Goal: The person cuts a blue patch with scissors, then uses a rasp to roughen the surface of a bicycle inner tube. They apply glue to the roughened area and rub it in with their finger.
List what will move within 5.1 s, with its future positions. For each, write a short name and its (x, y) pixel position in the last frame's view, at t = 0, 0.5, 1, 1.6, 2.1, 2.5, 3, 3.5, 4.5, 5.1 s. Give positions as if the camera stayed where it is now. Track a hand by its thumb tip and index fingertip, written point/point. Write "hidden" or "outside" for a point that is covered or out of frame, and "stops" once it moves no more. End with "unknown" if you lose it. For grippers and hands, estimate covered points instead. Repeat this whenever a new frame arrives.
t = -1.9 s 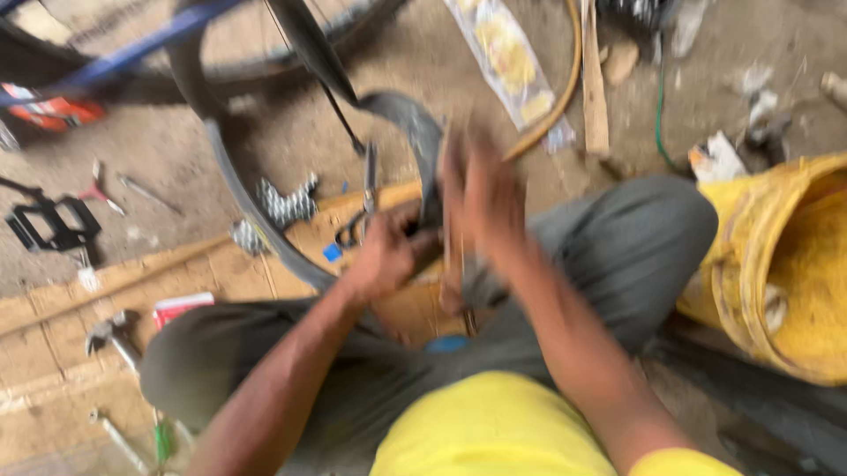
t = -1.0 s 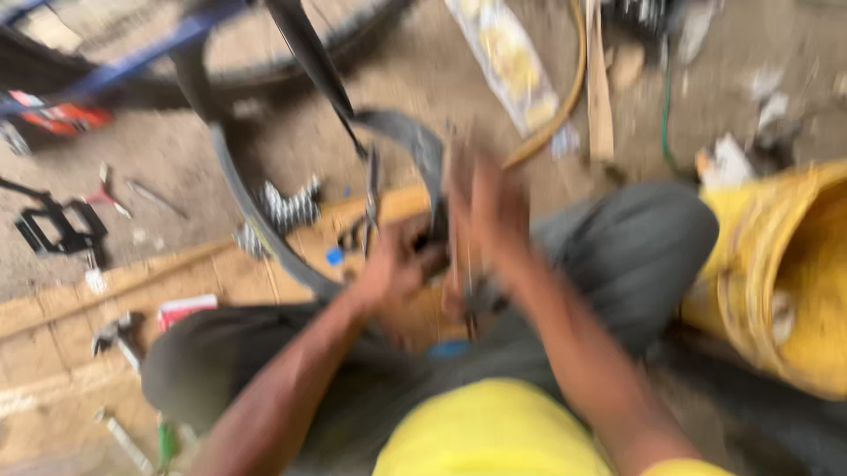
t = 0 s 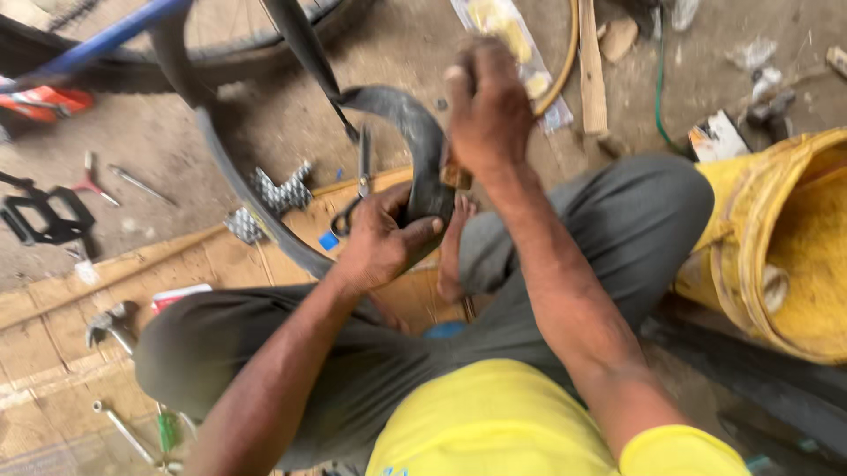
wooden rasp stick wrapped in maroon sandpaper: (463, 119) (445, 245) (480, 136) (478, 116) (453, 245) (458, 147) (453, 266) (484, 113) (478, 147) (474, 106)
right hand: (454, 96)/(466, 96) (437, 177)/(446, 147) (485, 93)/(493, 93) (471, 98)/(478, 92) (451, 120)/(463, 105) (463, 108)/(475, 116) (444, 240)/(445, 206) (473, 90)/(483, 93) (488, 94)/(495, 103) (464, 77)/(471, 78)

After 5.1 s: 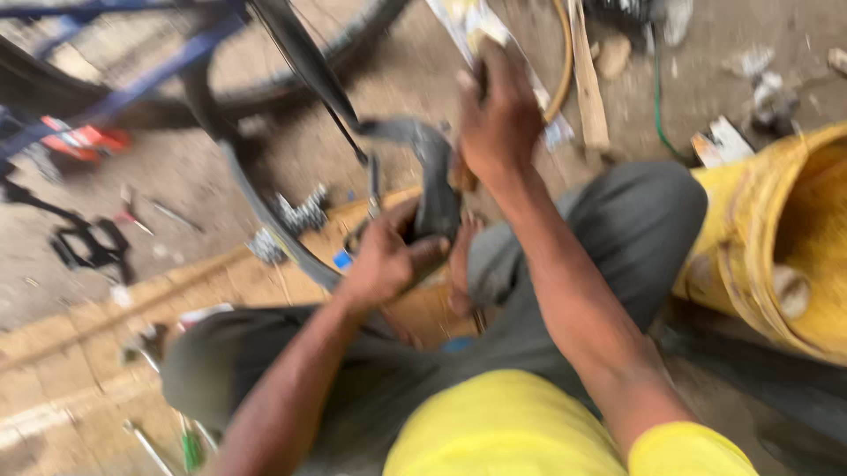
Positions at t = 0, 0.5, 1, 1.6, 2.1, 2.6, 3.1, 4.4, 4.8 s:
black rubber bicycle inner tube: (435, 157) (429, 144) (433, 159) (431, 151) (430, 150) (436, 150) (430, 137) (428, 135) (426, 144)
wooden rasp stick wrapped in maroon sandpaper: (472, 119) (448, 247) (476, 137) (461, 141) (450, 262) (473, 119) (449, 253) (451, 242) (487, 173)
left hand: (449, 256)/(448, 229) (445, 239)/(440, 224) (452, 247)/(448, 229) (453, 255)/(452, 233) (449, 243)/(445, 211) (456, 252)/(457, 220) (450, 244)/(453, 207) (444, 232)/(427, 227) (449, 235)/(444, 207)
right hand: (461, 92)/(468, 93) (443, 209)/(441, 179) (468, 83)/(479, 71) (453, 124)/(467, 110) (439, 143)/(447, 121) (461, 103)/(473, 107) (436, 210)/(445, 174) (444, 184)/(454, 143) (491, 129)/(465, 119)

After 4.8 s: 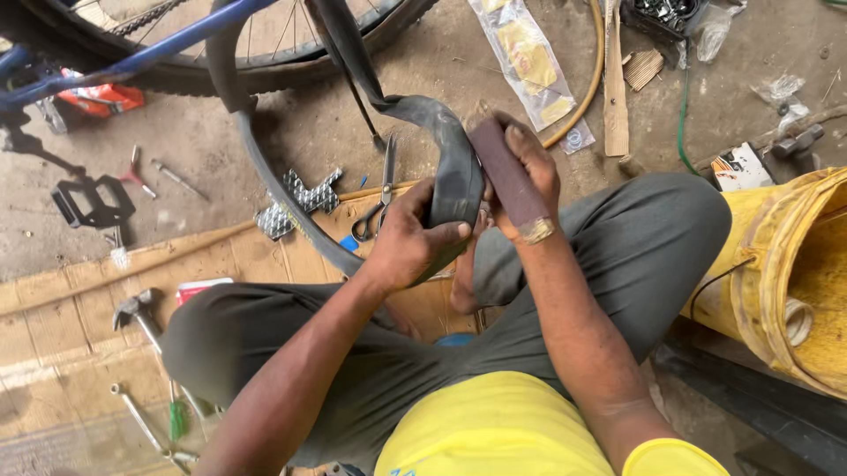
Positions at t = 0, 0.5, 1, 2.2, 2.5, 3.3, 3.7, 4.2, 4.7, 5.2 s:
black rubber bicycle inner tube: (451, 139) (467, 136) (455, 164) (446, 146) (452, 142) (443, 148) (453, 125) (446, 151) (450, 135) (454, 153)
wooden rasp stick wrapped in maroon sandpaper: (508, 175) (528, 180) (488, 276) (493, 146) (481, 170) (485, 235) (471, 254) (499, 128) (466, 258) (502, 116)
left hand: (465, 232)/(461, 204) (468, 239)/(473, 223) (465, 251)/(469, 236) (462, 231)/(466, 223) (463, 235)/(467, 219) (455, 225)/(454, 216) (457, 232)/(460, 212) (451, 246)/(453, 232) (456, 244)/(464, 217) (460, 251)/(467, 227)
right hand: (517, 130)/(491, 117) (529, 138)/(520, 114) (504, 153)/(505, 156) (491, 114)/(500, 116) (482, 148)/(491, 149) (472, 181)/(488, 137) (474, 177)/(481, 159) (499, 103)/(506, 96) (472, 180)/(473, 158) (502, 88)/(510, 82)

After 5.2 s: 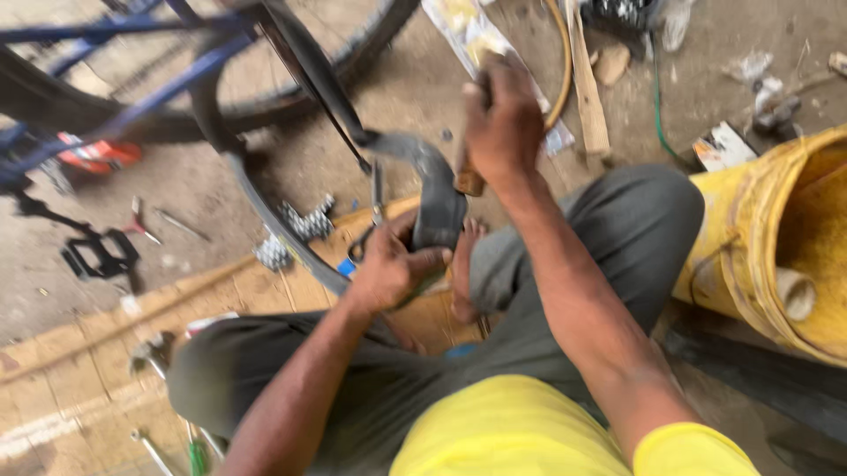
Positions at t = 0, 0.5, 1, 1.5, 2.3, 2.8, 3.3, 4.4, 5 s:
wooden rasp stick wrapped in maroon sandpaper: (476, 128) (463, 273) (471, 137) (450, 275) (460, 145) (460, 289) (463, 153) (467, 264) (473, 156)
left hand: (452, 262)/(456, 238) (455, 260)/(460, 232) (451, 266)/(457, 235) (451, 257)/(450, 214) (444, 275)/(450, 244) (456, 252)/(456, 242) (450, 253)/(451, 243) stops
right hand: (473, 102)/(480, 95) (467, 156)/(472, 146) (465, 112)/(479, 114) (454, 167)/(463, 153) (454, 131)/(467, 128) (465, 109)/(477, 113) (464, 129)/(473, 133) (466, 176)/(468, 160) (456, 122)/(463, 120)

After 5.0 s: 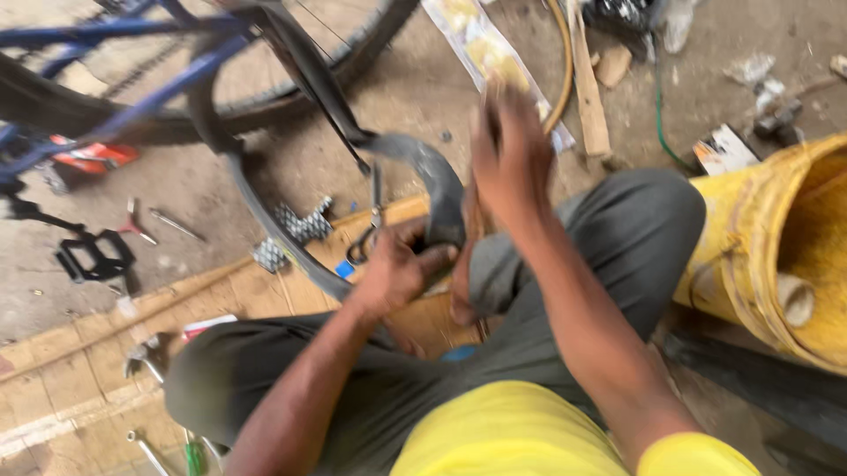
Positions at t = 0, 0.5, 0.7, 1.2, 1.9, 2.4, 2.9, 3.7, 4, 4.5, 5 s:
black rubber bicycle inner tube: (438, 172) (444, 171) (447, 190) (437, 173) (441, 185) (438, 189) (443, 175) (447, 188) (433, 180) (431, 168) (433, 178)
wooden rasp stick wrapped in maroon sandpaper: (482, 163) (471, 255) (491, 218) (475, 211) (484, 176) (458, 299) (476, 173) (483, 268) (479, 199) (464, 237) (494, 161)
left hand: (453, 254)/(453, 245) (464, 263)/(465, 246) (464, 264)/(471, 242) (466, 266)/(468, 254) (468, 280)/(468, 266) (454, 265)/(459, 240) (463, 259)/(464, 245) (456, 268)/(464, 246) (449, 256)/(454, 242) (451, 254)/(449, 244) (455, 252)/(456, 232)
right hand: (467, 128)/(474, 127) (459, 195)/(469, 178) (483, 158)/(492, 167) (466, 168)/(476, 153) (485, 151)/(494, 137) (442, 270)/(451, 256) (468, 142)/(476, 129) (489, 111)/(496, 112) (475, 148)/(481, 140) (457, 145)/(471, 139) (482, 111)/(496, 107)

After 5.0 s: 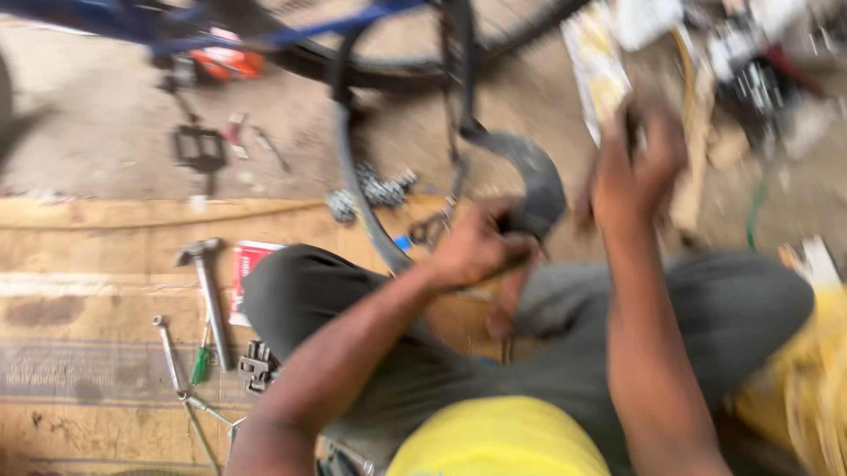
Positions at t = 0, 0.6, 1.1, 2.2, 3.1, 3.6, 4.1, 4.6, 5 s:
black rubber bicycle inner tube: (536, 167) (521, 170) (514, 172) (514, 170) (499, 157) (505, 168) (516, 161) (512, 132) (531, 153)
wooden rasp stick wrapped in maroon sandpaper: (600, 169) (570, 192) (556, 204) (561, 206) (542, 199) (541, 214) (545, 220) (544, 197) (595, 237)
left hand: (533, 245)/(540, 227) (527, 252)/(527, 238) (521, 258)/(519, 243) (522, 246)/(516, 235) (517, 232)/(516, 217) (511, 247)/(517, 225) (520, 244)/(522, 228) (514, 228)/(520, 208) (523, 235)/(523, 219)
right hand: (608, 115)/(622, 117) (577, 157)/(579, 142) (559, 170)/(563, 156) (561, 171)/(565, 153) (539, 175)/(549, 144) (542, 187)/(553, 155) (550, 193)/(560, 163) (546, 169)/(556, 142) (600, 199)/(614, 173)

